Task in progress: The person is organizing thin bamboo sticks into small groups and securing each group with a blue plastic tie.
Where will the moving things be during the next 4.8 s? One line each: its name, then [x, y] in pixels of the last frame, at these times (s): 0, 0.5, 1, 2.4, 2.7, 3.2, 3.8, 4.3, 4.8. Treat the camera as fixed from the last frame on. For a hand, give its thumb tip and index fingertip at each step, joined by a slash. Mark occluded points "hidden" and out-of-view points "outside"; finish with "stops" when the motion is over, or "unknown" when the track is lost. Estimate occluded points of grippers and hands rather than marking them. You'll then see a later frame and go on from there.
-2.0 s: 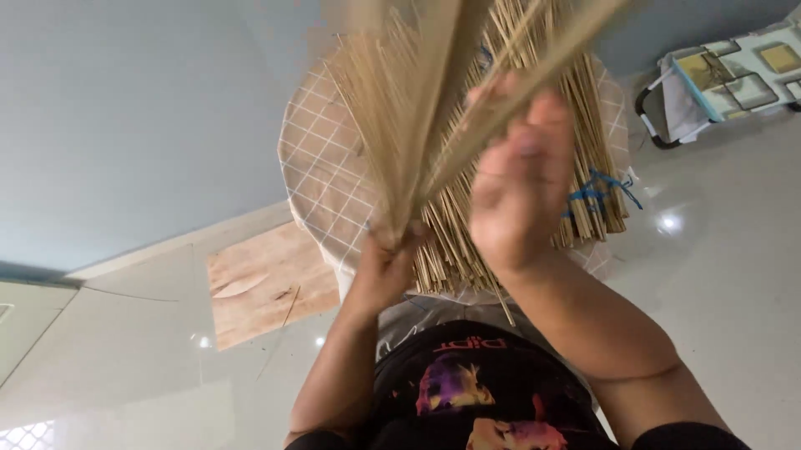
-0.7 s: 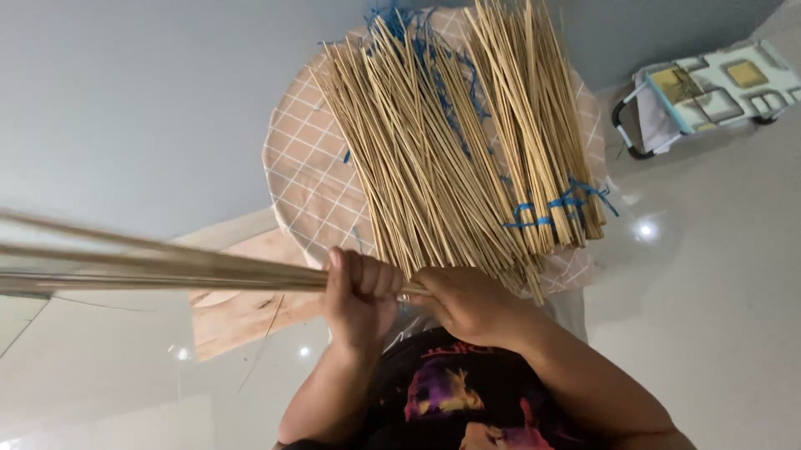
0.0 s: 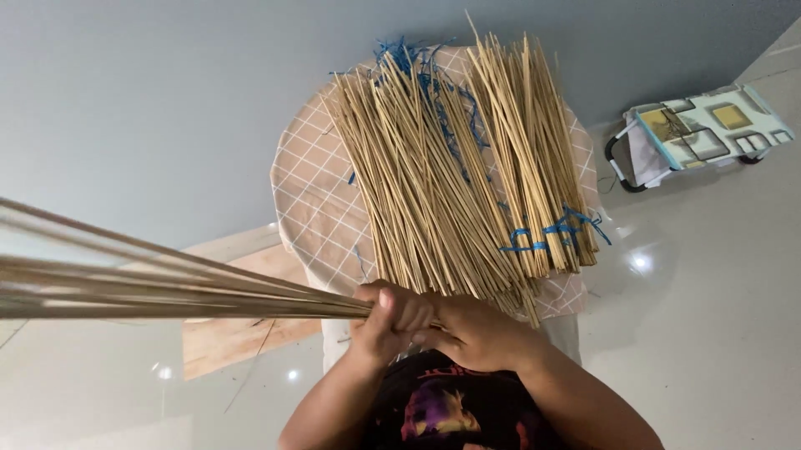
bundle of bamboo sticks: [219, 296] [500, 141] [316, 309] [328, 216] [381, 225] [399, 276] [384, 304] [374, 301] [413, 313]
blue plastic tie: hidden hidden hidden hidden [501, 207] [498, 264] [509, 293] [464, 269] [507, 301]
left hand: [386, 299]/[383, 332] [404, 316]/[389, 252] [426, 275]/[408, 274] [372, 197]/[366, 203] [455, 218]/[443, 210] [479, 256]/[504, 216] [490, 292]/[510, 268] [448, 266]/[453, 236] [495, 308]/[501, 275]
right hand: [418, 339]/[419, 322] [484, 287]/[484, 304] [460, 249]/[455, 250] unknown

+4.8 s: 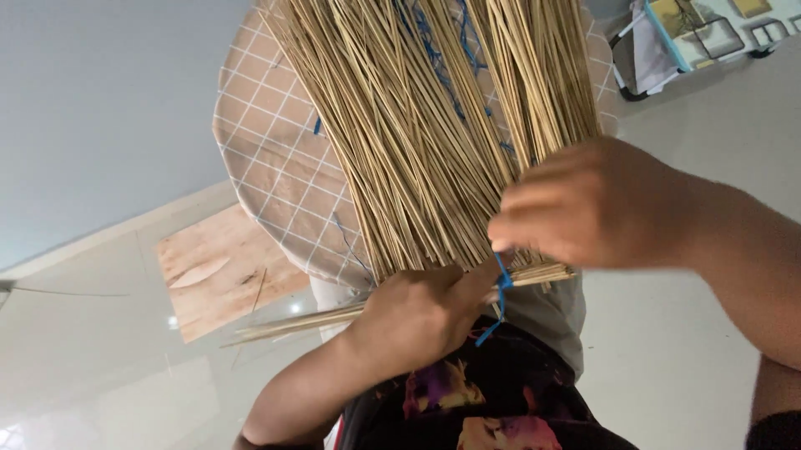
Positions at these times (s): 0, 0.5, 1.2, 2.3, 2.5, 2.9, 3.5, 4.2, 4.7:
bundle of bamboo sticks: [394, 304] [320, 315] [364, 309] [324, 326] [320, 318] [283, 293] [386, 127] [386, 153] [387, 172]
blue plastic tie: [503, 281] [441, 247] [458, 268] [457, 258] [452, 249] [475, 266] [504, 238] [458, 235] [458, 245]
left hand: [489, 290]/[495, 251] [430, 262]/[436, 231] [440, 289]/[449, 257] [447, 272]/[430, 291] [450, 273]/[431, 293] [447, 273]/[428, 285] [484, 242]/[490, 236] [452, 244]/[455, 234] [451, 247]/[452, 239]
right hand: [513, 227]/[505, 232] [457, 279]/[469, 276] [492, 228]/[489, 234] [504, 238]/[506, 251] [462, 293]/[470, 296] [481, 274]/[482, 277] [526, 236]/[516, 242] [472, 244]/[478, 217] [462, 236]/[464, 223]

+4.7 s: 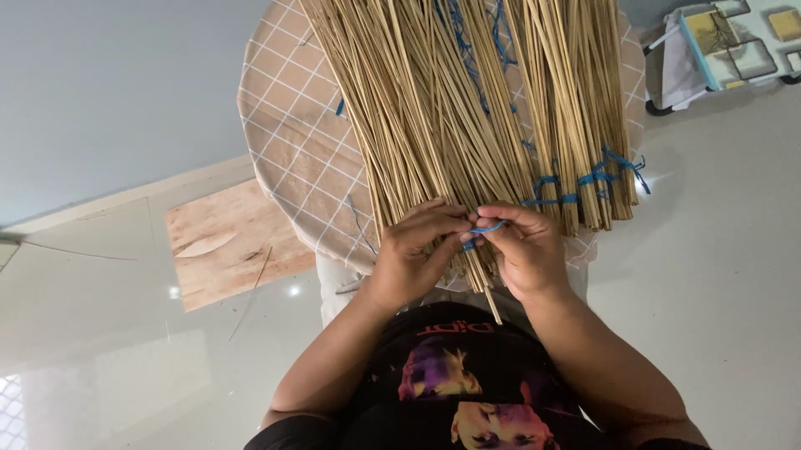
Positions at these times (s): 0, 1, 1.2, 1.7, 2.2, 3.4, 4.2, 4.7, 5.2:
bundle of bamboo sticks: [432, 144] [432, 144] [432, 144] [432, 144] [432, 144] [299, 123] [327, 99] [448, 98] [408, 97]
blue plastic tie: [477, 234] [466, 254] [460, 239] [456, 242] [452, 228] [354, 209] [397, 172] [417, 188] [438, 205]
left hand: [471, 233]/[474, 225] [455, 241]/[447, 236] [452, 239]/[452, 238] [446, 237]/[458, 231] [400, 223]/[405, 225] [348, 185]/[352, 162] [359, 103]/[377, 130] [452, 137]/[456, 137] [434, 143]/[443, 147]
right hand: [480, 226]/[484, 214] [479, 230]/[471, 241] [475, 224]/[474, 239] [478, 227]/[472, 239] [502, 222]/[500, 233] [546, 276]/[549, 265] [484, 268]/[483, 249] [439, 284]/[446, 219] [439, 324]/[428, 283]

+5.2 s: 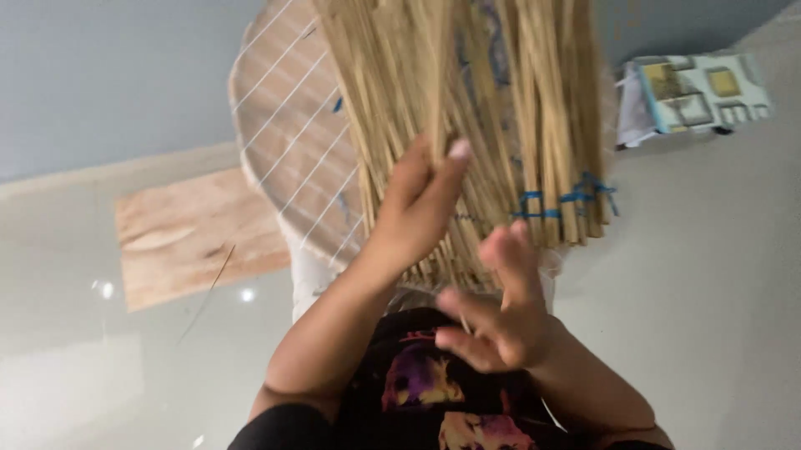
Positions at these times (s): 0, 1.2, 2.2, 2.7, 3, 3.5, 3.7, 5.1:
bundle of bamboo sticks: [439, 106] [601, 119] stops
blue plastic tie: [457, 217] [631, 215] stops
small bunch of bamboo sticks: hidden [364, 139] [357, 69] [414, 67] [383, 50] [522, 76] [525, 79] [622, 72]
left hand: [462, 156]/[468, 161] [380, 196]/[369, 190] [356, 139]/[355, 139] [406, 134]/[407, 131] [374, 128]/[386, 123] [446, 178]/[450, 166] [448, 185]/[452, 170] [381, 172]/[370, 174]
right hand: [444, 338]/[442, 296] [590, 222]/[591, 224] [614, 226]/[617, 214] [416, 164]/[423, 146] [450, 102]/[434, 106] [473, 151]/[464, 144] [462, 163]/[455, 154] [537, 108]/[515, 146]

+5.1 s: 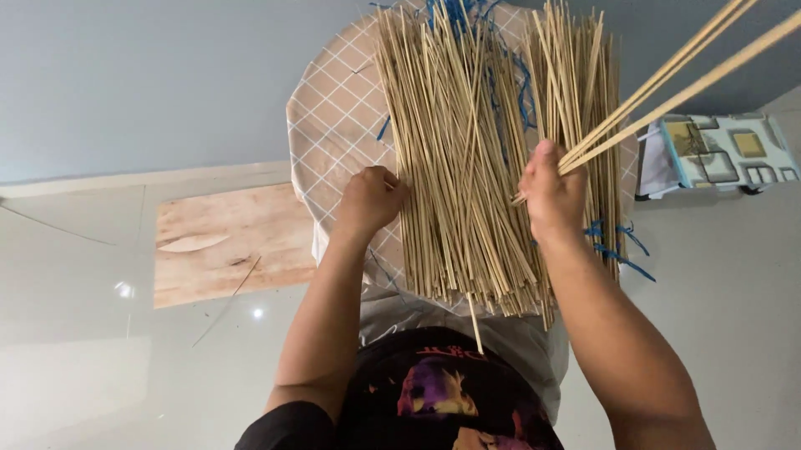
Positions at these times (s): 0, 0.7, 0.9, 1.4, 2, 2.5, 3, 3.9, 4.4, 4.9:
small bunch of bamboo sticks: [638, 112] [711, 191] [687, 193] [691, 166] [685, 231] [681, 214] [695, 174] [670, 146] [687, 206] [652, 113]
left hand: [404, 192]/[393, 193] [352, 164]/[354, 159] [390, 187]/[401, 172] [462, 215]/[479, 231] [445, 274]/[404, 294] [433, 292]/[423, 328] [442, 207]/[425, 210] [374, 182]/[375, 184] [453, 203]/[446, 193] [411, 199]/[405, 194]
right hand: [556, 141]/[533, 175] [656, 167]/[612, 195] [585, 180]/[545, 178] [583, 183]/[551, 200] [633, 229]/[599, 232] [588, 238]/[565, 236] [672, 168]/[624, 181] [591, 156]/[561, 186] [619, 183]/[588, 201] [552, 162]/[540, 181]

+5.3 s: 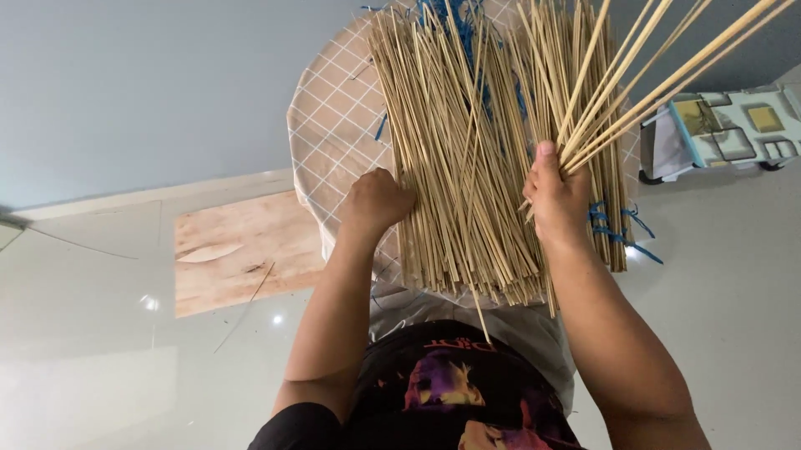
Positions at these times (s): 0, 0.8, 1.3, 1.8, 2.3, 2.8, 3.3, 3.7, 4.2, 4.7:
small bunch of bamboo sticks: [619, 106] [604, 124] [718, 133] [584, 97] [663, 106] [622, 118] [644, 118] [699, 142] [627, 109] [681, 130]
left hand: [406, 196]/[385, 194] [402, 208]/[409, 205] [386, 205]/[364, 212] [380, 215]/[372, 212] [320, 218]/[319, 216] [446, 225]/[456, 218] [455, 220]/[469, 205] [380, 196]/[377, 195] [372, 199]/[362, 199] [354, 182]/[349, 180]
right hand: [549, 143]/[537, 176] [504, 181]/[488, 174] [694, 110]/[657, 138] [540, 142]/[520, 169] [583, 140]/[553, 171] [495, 189]/[476, 179] [542, 176]/[525, 171] [675, 126]/[641, 134] [578, 130]/[554, 161] [638, 127]/[591, 133]

